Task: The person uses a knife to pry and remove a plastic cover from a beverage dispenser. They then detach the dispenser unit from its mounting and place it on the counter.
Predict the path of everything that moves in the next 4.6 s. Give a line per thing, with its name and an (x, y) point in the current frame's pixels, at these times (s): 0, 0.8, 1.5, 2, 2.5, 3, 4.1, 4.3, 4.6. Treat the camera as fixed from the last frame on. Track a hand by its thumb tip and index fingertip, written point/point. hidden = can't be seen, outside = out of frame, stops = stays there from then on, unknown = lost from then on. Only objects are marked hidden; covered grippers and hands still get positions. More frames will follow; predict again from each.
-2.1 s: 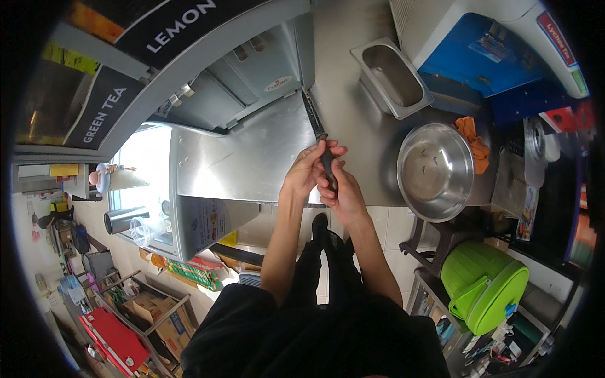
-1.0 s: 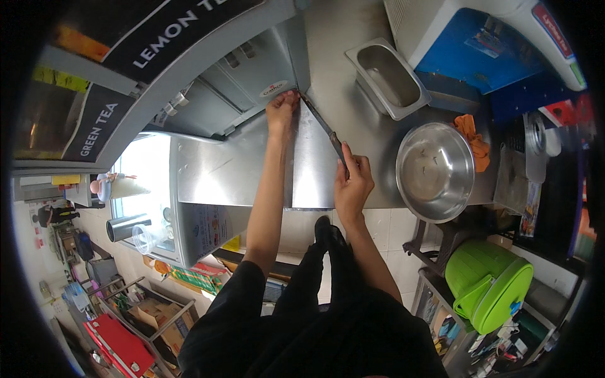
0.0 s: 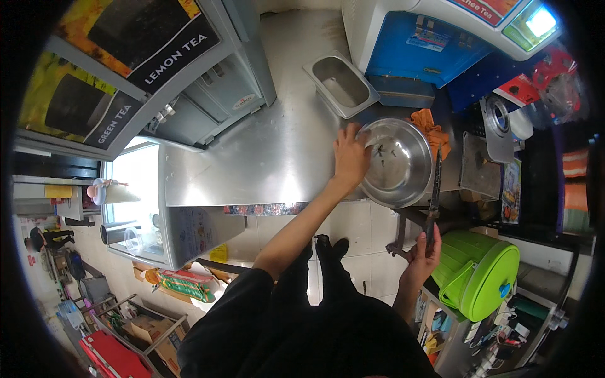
black-handled kitchen knife: (434, 206) (337, 176) (230, 171) (231, 172) (231, 171) (231, 170) (217, 182) stops
left hand: (369, 146)/(366, 135) (299, 157)/(309, 152) (201, 145)/(180, 143) (195, 142)/(175, 138) (192, 144)/(174, 143) (193, 143)/(174, 141) (220, 184)/(232, 183) stops
right hand: (422, 234)/(433, 223) (346, 205)/(350, 191) (241, 186)/(243, 178) (242, 187)/(244, 178) (243, 187)/(244, 178) (241, 188)/(244, 180) (229, 197)/(231, 208) (229, 200)/(228, 208) (234, 191)/(230, 197)

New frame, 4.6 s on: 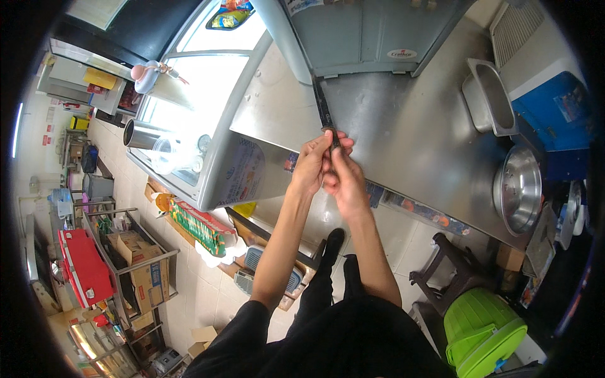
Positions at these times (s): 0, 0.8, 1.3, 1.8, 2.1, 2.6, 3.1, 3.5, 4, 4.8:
black-handled kitchen knife: (327, 124) (327, 119) (332, 121) (335, 122) (325, 123) (326, 125) (333, 122) (340, 120) (330, 122) (335, 122)
left hand: (326, 133)/(341, 137) (326, 122)/(343, 135) (330, 130)/(345, 140) (330, 128)/(347, 135) (326, 131)/(338, 141) (324, 133)/(337, 139) (337, 125)/(348, 142) (336, 127)/(354, 132) (336, 123)/(348, 133) (342, 128)/(351, 141)
right hand: (341, 148)/(332, 153) (337, 140)/(334, 139) (340, 143)/(339, 138) (354, 149)/(335, 157) (333, 152)/(336, 151) (334, 151)/(326, 154) (334, 149)/(347, 138) (353, 143)/(346, 146) (350, 148)/(338, 149) (347, 149)/(346, 145)

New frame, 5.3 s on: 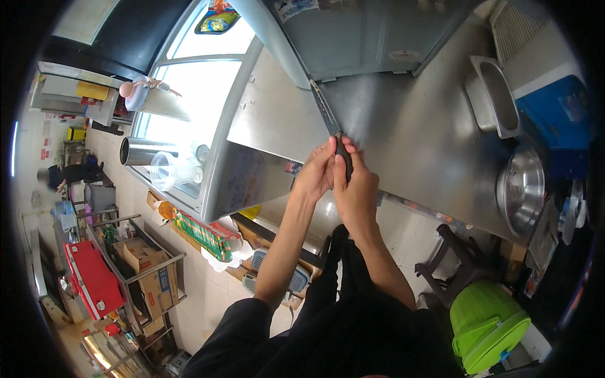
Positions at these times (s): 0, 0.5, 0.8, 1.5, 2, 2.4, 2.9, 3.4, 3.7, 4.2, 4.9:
black-handled kitchen knife: (334, 129) (335, 129) (328, 127) (336, 128) (334, 128) (324, 132) (339, 134) (336, 134) (339, 132) (347, 125) (348, 126)
left hand: (331, 137)/(348, 140) (330, 137)/(351, 138) (323, 140)/(341, 145) (334, 138)/(346, 147) (334, 140)/(348, 143) (325, 138)/(338, 147) (342, 146)/(345, 150) (331, 146)/(346, 146) (334, 142)/(352, 139) (320, 112)/(329, 119) (356, 149)/(363, 149)
right hand: (341, 156)/(344, 150) (353, 155)/(339, 165) (332, 160)/(346, 152) (343, 155)/(349, 146) (355, 152)/(342, 147) (332, 162)/(333, 159) (344, 167)/(353, 152) (343, 163)/(335, 166) (344, 163)/(351, 148) (363, 161)/(366, 138) (361, 157)/(369, 141)

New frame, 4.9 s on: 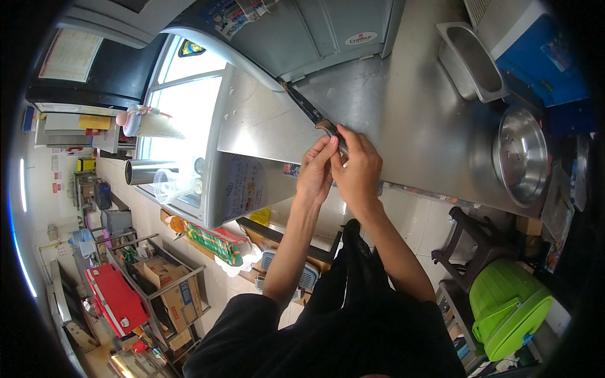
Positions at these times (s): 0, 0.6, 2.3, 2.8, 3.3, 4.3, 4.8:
black-handled kitchen knife: (319, 119) (322, 120) (251, 188) (247, 198) (238, 206) (280, 181) (301, 174)
left hand: (331, 140)/(339, 139) (331, 137)/(341, 137) (256, 196)/(266, 197) (250, 206)/(259, 208) (242, 215)/(252, 215) (287, 197)/(297, 199) (304, 188)/(314, 191)
right hand: (336, 147)/(342, 130) (355, 137)/(338, 154) (289, 83)/(289, 87) (287, 82)/(293, 84) (290, 81)/(293, 85) stops

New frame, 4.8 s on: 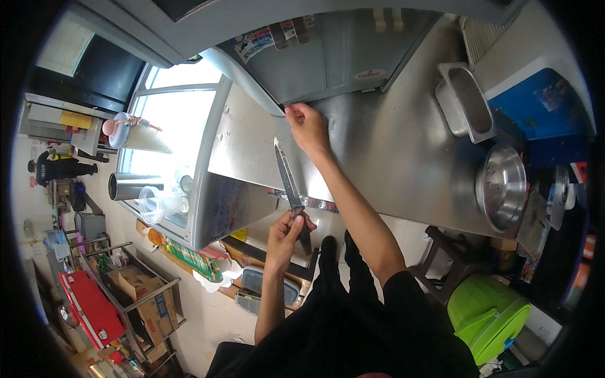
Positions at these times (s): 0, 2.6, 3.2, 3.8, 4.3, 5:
black-handled kitchen knife: (295, 202) (379, 88) (434, 114) (406, 95) (403, 83) (376, 65)
left hand: (298, 217)/(307, 219) (213, 100)/(212, 87) (397, 118)/(415, 123) (374, 111)/(399, 109) (373, 96)/(397, 96) (344, 71)/(360, 82)
right hand: (290, 109)/(292, 109) (410, 124)/(406, 106) (440, 163)/(415, 152) (385, 132)/(379, 111) (378, 113)/(374, 93) (349, 97)/(340, 70)

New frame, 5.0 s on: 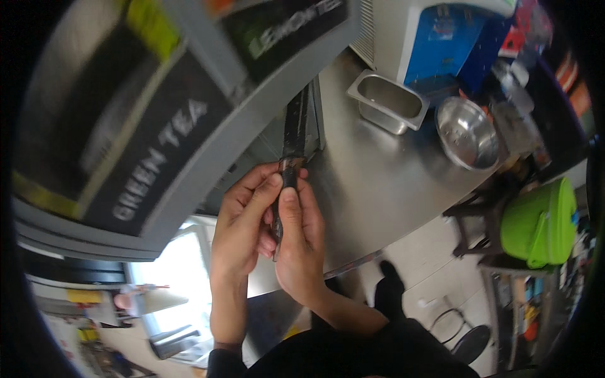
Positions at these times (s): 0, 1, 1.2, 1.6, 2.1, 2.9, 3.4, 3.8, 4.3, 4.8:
black-handled kitchen knife: (294, 151) (225, 154) (206, 169) (192, 162) (184, 165) (184, 166) (167, 167) (180, 157) (168, 165) (179, 160)
left hand: (274, 175)/(293, 170) (228, 254)/(241, 212) (165, 222)/(195, 222) (186, 268)/(198, 239) (146, 233)/(176, 246) (147, 252)/(163, 242) (150, 251)/(160, 247) (158, 248)/(154, 244) (124, 259)/(151, 248) (140, 238)/(177, 247)
right hand: (291, 194)/(273, 175) (250, 208)/(217, 197) (224, 211)/(221, 198) (196, 208)/(203, 194) (189, 205)/(187, 180) (193, 201)/(199, 188) (182, 215)/(183, 193) (189, 206)/(184, 189) (191, 200)/(191, 178) (189, 193)/(191, 179)

